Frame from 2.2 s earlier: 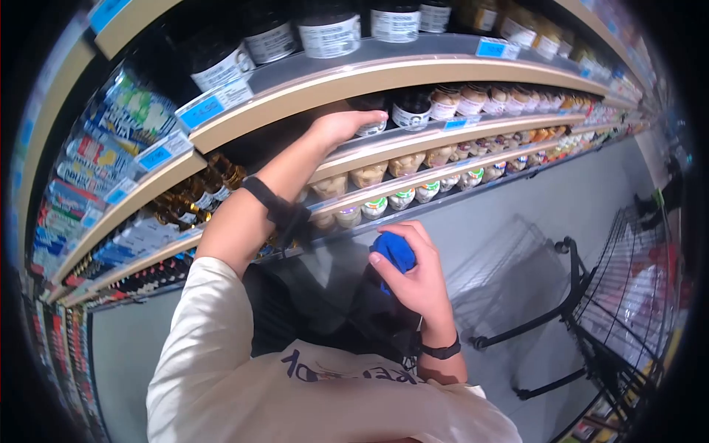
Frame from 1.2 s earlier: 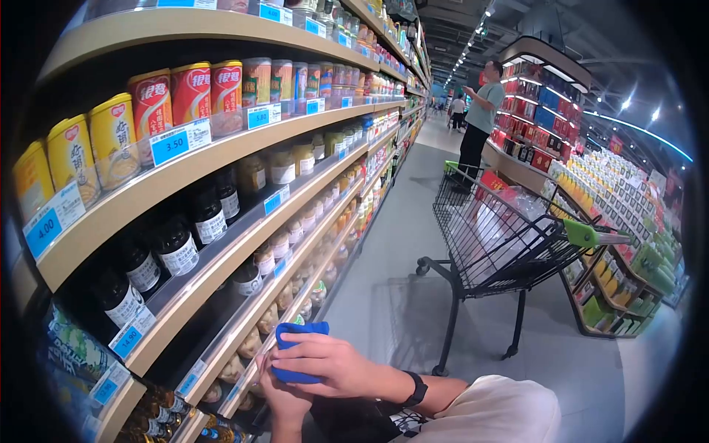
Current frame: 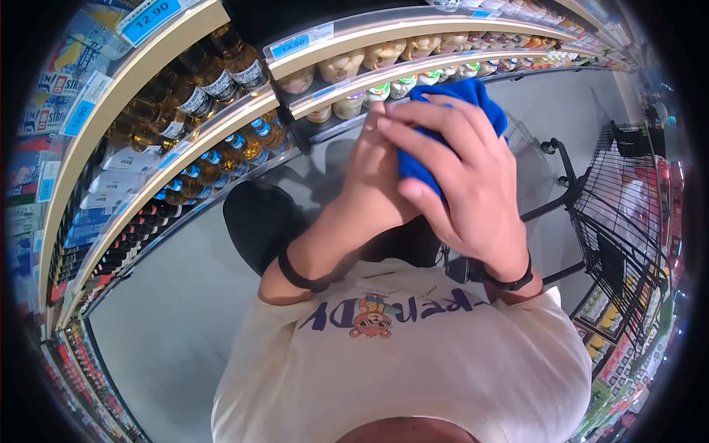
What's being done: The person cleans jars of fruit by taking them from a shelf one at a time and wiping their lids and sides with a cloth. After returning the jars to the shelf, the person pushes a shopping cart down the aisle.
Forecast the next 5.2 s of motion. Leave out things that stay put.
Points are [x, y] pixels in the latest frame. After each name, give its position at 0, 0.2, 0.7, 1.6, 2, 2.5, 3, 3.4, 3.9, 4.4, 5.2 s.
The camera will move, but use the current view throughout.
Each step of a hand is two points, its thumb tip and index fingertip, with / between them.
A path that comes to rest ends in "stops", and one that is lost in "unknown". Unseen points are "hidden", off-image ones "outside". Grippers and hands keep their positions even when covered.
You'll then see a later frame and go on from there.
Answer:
blue cloth: [449, 133] [445, 116] [492, 122] [487, 173] [498, 153] [461, 140] [433, 139] [425, 136] [439, 138] [457, 136] [480, 122]
dark fruit jar with black lid: [441, 168] [437, 176] [436, 166] [429, 187] [395, 105] [334, 4] [311, 0] [302, 1] outside hidden hidden
left hand: [443, 171]/[439, 140] [440, 187]/[444, 137] [444, 202]/[441, 128] [455, 230]/[416, 83] [432, 125]/[403, 56] [371, 24]/outside [342, 12]/outside outside outside outside [414, 8]/outside
right hand: [406, 174]/[397, 125] [450, 77]/[431, 74] [569, 103]/[498, 66] [446, 255]/[474, 189] [471, 191]/[487, 161] [443, 157]/[451, 142] [418, 157]/[425, 143] [411, 152]/[418, 138] [430, 149]/[434, 139] [449, 143]/[452, 133] [504, 101]/[482, 91]

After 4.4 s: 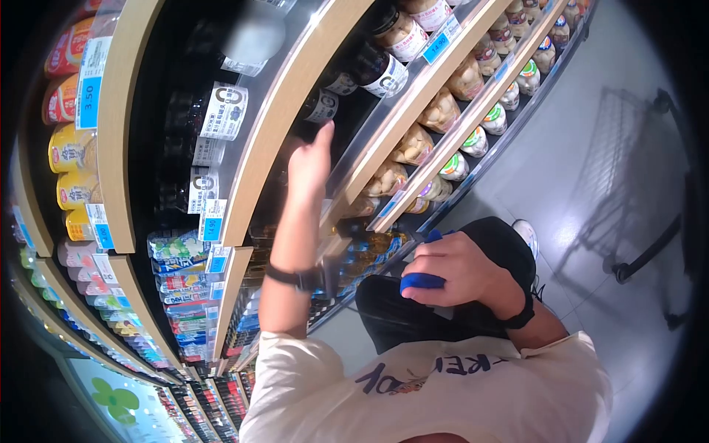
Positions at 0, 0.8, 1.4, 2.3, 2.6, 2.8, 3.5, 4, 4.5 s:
blue cloth: [423, 277] [448, 249] [351, 256] [459, 382] [459, 363] [468, 344] [484, 294] [502, 300] [555, 247]
dark fruit jar with black lid: [317, 104] [327, 130] [365, 217] hidden hidden hidden [498, 302] [507, 302] [530, 284]
left hand: [330, 121]/[310, 124] [346, 148]/[310, 127] [384, 233]/[349, 205] [511, 313]/[534, 265] [522, 328]/[535, 283] [518, 329]/[525, 289] [513, 315]/[489, 247] [517, 311]/[499, 260] [515, 304]/[520, 253]
right hand: [405, 294]/[414, 278] [470, 204]/[445, 202] [375, 263]/[323, 232] [441, 380]/[439, 377] [444, 363]/[437, 355] [447, 350]/[439, 327] [484, 300]/[492, 263] [494, 298]/[509, 290] [548, 237]/[556, 243]

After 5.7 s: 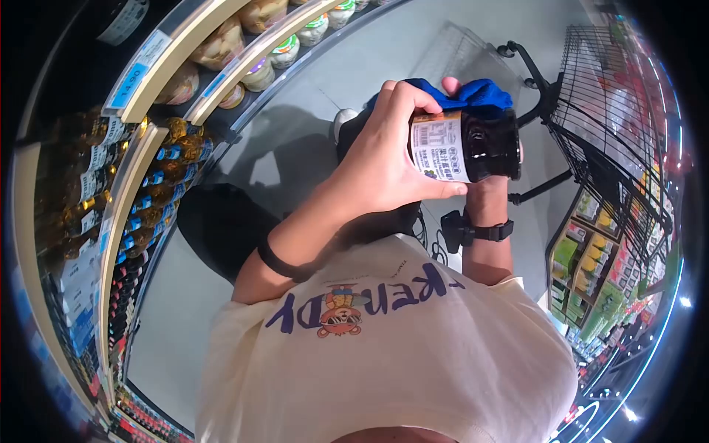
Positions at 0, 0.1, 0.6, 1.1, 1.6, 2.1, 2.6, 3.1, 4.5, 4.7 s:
blue cloth: [471, 97] [466, 84] [422, 132] [322, 144] [407, 174] [244, 223] [304, 248] [363, 41] outside [338, 107]
dark fruit jar with black lid: [460, 146] [458, 135] [335, 100] [293, 118] [268, 124] [222, 140] [193, 126] outside outside outside
left hand: [453, 180]/[426, 105] [450, 183]/[427, 100] [320, 99]/[333, 47] [222, 143]/[309, 63] [185, 116]/[293, 83] [163, 144]/[261, 79] [115, 222]/[212, 77] outside outside outside
right hand: [508, 115]/[465, 76] [520, 117]/[471, 70] [415, 149]/[416, 74] [339, 190]/[287, 121] [519, 155]/[451, 114] [278, 257]/[210, 193] [297, 251]/[247, 179] [356, 40]/[353, 4] outside [343, 128]/[326, 59]

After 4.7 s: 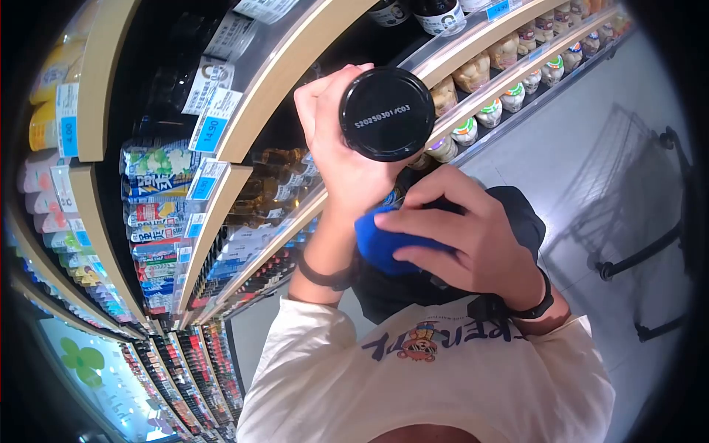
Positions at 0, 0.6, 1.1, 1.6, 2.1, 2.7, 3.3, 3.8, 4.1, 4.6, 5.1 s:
blue cloth: [397, 238] [336, 210] [404, 250] [439, 200] [442, 204] [447, 216] [450, 217] [452, 179] [441, 159] [450, 162] [456, 164]
dark fruit jar with black lid: [383, 114] [315, 186] [288, 212] [336, 81] [372, 88] [372, 89] [378, 80] [359, 63] [365, 54] [358, 33] [345, 24]
left hand: [418, 127]/[367, 73] [381, 168]/[321, 125] [371, 189]/[289, 147] [405, 90]/[338, 44] [423, 84]/[360, 40] [425, 84]/[362, 44] [414, 78]/[359, 40] [391, 49]/[368, 57] [376, 34]/[357, 29] [367, 42]/[344, 28] [358, 6]/outside
right hand: [405, 247]/[387, 216] [358, 225]/[312, 205] [383, 214]/[401, 207] [419, 190]/[448, 179] [424, 199]/[447, 185] [429, 213]/[449, 198] [433, 215]/[453, 202] [431, 163]/[431, 146] [432, 156]/[431, 141] [439, 156]/[439, 145] [445, 158]/[446, 147]

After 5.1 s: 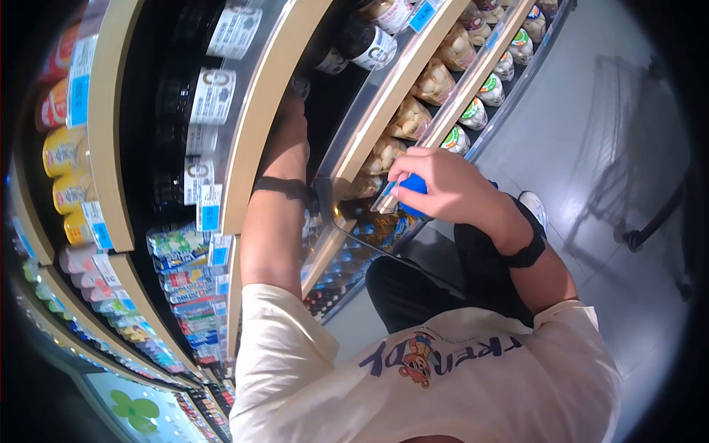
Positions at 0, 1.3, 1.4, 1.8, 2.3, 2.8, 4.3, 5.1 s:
blue cloth: [413, 195] [441, 190] [442, 191] [458, 179] [385, 262] [348, 297] [335, 301] [292, 326]
dark fruit jar with black lid: [297, 86] hidden hidden [326, 93] hidden hidden hidden hidden
dark fruit jar with black lid: [327, 59] [322, 96] [312, 103] [373, 213] [403, 244] [398, 306] [373, 312] hidden
left hand: [305, 62]/[283, 56] [324, 94]/[309, 88] [331, 110]/[307, 95] [405, 213]/[362, 191] [432, 260]/[384, 219] [402, 329]/[354, 292] [367, 322]/[333, 299] [304, 341]/[296, 325]
right hand: [399, 193]/[401, 181] [427, 196]/[430, 186] [428, 197]/[430, 185] [449, 157]/[461, 142] [382, 271]/[368, 237] [354, 304]/[327, 267] [331, 294]/[328, 281] [296, 336]/[280, 313]

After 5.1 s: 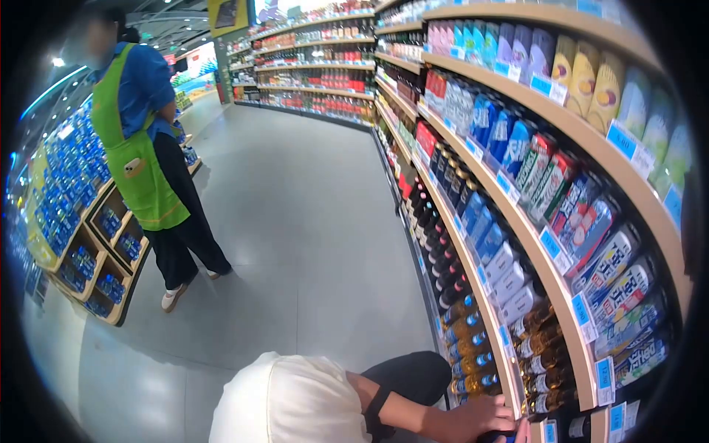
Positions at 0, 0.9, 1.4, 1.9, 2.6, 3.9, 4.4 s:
blue cloth: [510, 439] outside outside outside outside outside hidden
left hand: outside/[506, 434] outside/[545, 437] outside/[532, 426] outside/[533, 420] outside outside unknown
right hand: [499, 435]/[525, 420] outside outside/[552, 434] outside/[552, 438] outside outside unknown

